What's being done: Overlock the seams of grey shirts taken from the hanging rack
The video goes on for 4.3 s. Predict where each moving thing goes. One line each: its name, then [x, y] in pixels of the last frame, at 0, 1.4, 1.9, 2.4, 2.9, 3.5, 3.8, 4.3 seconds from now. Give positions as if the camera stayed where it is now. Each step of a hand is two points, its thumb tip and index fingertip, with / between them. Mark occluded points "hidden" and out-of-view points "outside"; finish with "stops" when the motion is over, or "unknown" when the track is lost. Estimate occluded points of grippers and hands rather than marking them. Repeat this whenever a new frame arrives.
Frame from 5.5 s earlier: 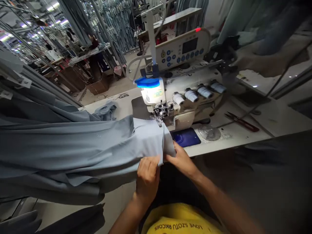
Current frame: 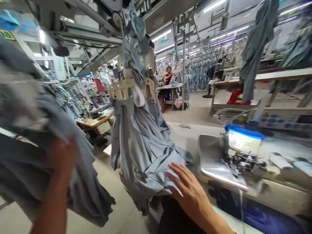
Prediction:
grey shirt: [56, 162] [20, 138] stops
grey shirt: [141, 150] [121, 151] [100, 159] [63, 143] [126, 150] [133, 133] [133, 137] [128, 139]
cream plastic clip hanger: [19, 104] [12, 106] [12, 106] hidden hidden hidden hidden hidden
cream plastic clip hanger: [132, 90] [132, 90] [118, 87] [117, 79] [121, 86] [134, 84] [130, 84] [126, 81]
left hand: [82, 136]/[76, 141] [77, 150]/[70, 153] [78, 138]/[76, 138] unknown
right hand: [173, 184]/[168, 175] [132, 154]/[136, 150] [106, 125]/[99, 131] [116, 156]/[115, 163] [162, 181]/[159, 181] [180, 175]/[177, 176] [160, 174]/[158, 169] [142, 176]/[142, 173]

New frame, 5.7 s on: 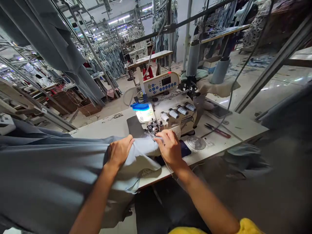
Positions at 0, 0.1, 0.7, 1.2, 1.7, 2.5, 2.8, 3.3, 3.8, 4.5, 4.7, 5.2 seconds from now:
grey shirt: [73, 175] [67, 177] [76, 174] [88, 166] [93, 158] [104, 158] [110, 159] [95, 166] [101, 171] [101, 169] [100, 169] [98, 165]
cream plastic clip hanger: [10, 107] [0, 98] hidden hidden hidden hidden hidden hidden hidden hidden hidden hidden
left hand: [132, 140]/[129, 143] [133, 140]/[132, 141] [144, 161]/[143, 165] [145, 152]/[143, 157] [149, 140]/[144, 143] [149, 138]/[144, 138] [150, 141]/[144, 136] [144, 161]/[150, 159] [156, 183]/[162, 181] [156, 185]/[162, 183] [157, 185]/[163, 183] [151, 169]/[160, 161]
right hand: [154, 137]/[156, 136] [150, 143]/[153, 142] [154, 167]/[153, 170] [157, 158]/[153, 164] [157, 151]/[161, 151] [160, 148]/[158, 136] [159, 149]/[160, 138] [147, 170]/[148, 170] [161, 187]/[172, 197] [171, 175]/[166, 165] [167, 180]/[162, 180] [170, 169]/[166, 168]

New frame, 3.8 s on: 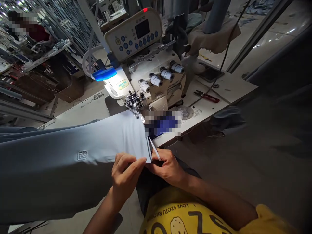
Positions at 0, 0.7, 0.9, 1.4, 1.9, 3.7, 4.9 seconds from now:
grey shirt: [68, 166] [66, 164] [65, 165] [64, 159] [74, 152] [74, 142] [99, 143]
left hand: [140, 161]/[145, 159] [140, 163]/[145, 160] [140, 163]/[146, 161] [135, 149]/[143, 139] [129, 137]/[136, 124] [120, 117]/[116, 105] [93, 125]/[95, 126]
right hand: [145, 163]/[157, 170] [155, 151]/[148, 143] [150, 157]/[144, 158] [154, 145]/[149, 146] [147, 129]/[144, 129] [145, 115]/[143, 112] [133, 132]/[129, 134]

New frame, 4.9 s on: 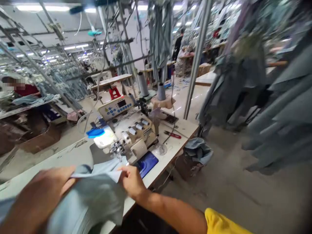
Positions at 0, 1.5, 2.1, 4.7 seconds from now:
grey shirt: [83, 198] [60, 204] [35, 233] outside
left hand: [79, 176]/[80, 178] [115, 160]/[110, 167] [112, 199]/[114, 196] [104, 141]/[102, 139]
right hand: [119, 178]/[115, 181] [125, 167]/[125, 155] [115, 198]/[119, 193] [126, 159]/[125, 163]

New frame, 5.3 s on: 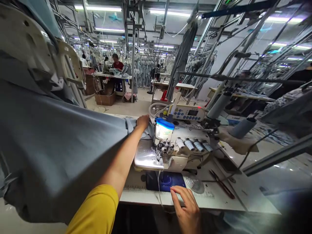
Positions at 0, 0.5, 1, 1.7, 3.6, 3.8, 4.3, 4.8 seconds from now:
grey shirt: [58, 150] [44, 147] hidden hidden hidden hidden hidden hidden
grey shirt: hidden hidden [41, 153] [13, 162] hidden [3, 169] outside [35, 165]
cream plastic clip hanger: [27, 55] outside hidden hidden hidden hidden hidden hidden
left hand: [151, 120]/[148, 119] [116, 123]/[118, 123] unknown
right hand: [174, 191]/[170, 191] [185, 188]/[192, 175] [118, 198]/[116, 181] outside outside outside [25, 217]/[45, 182] [88, 185]/[85, 193]

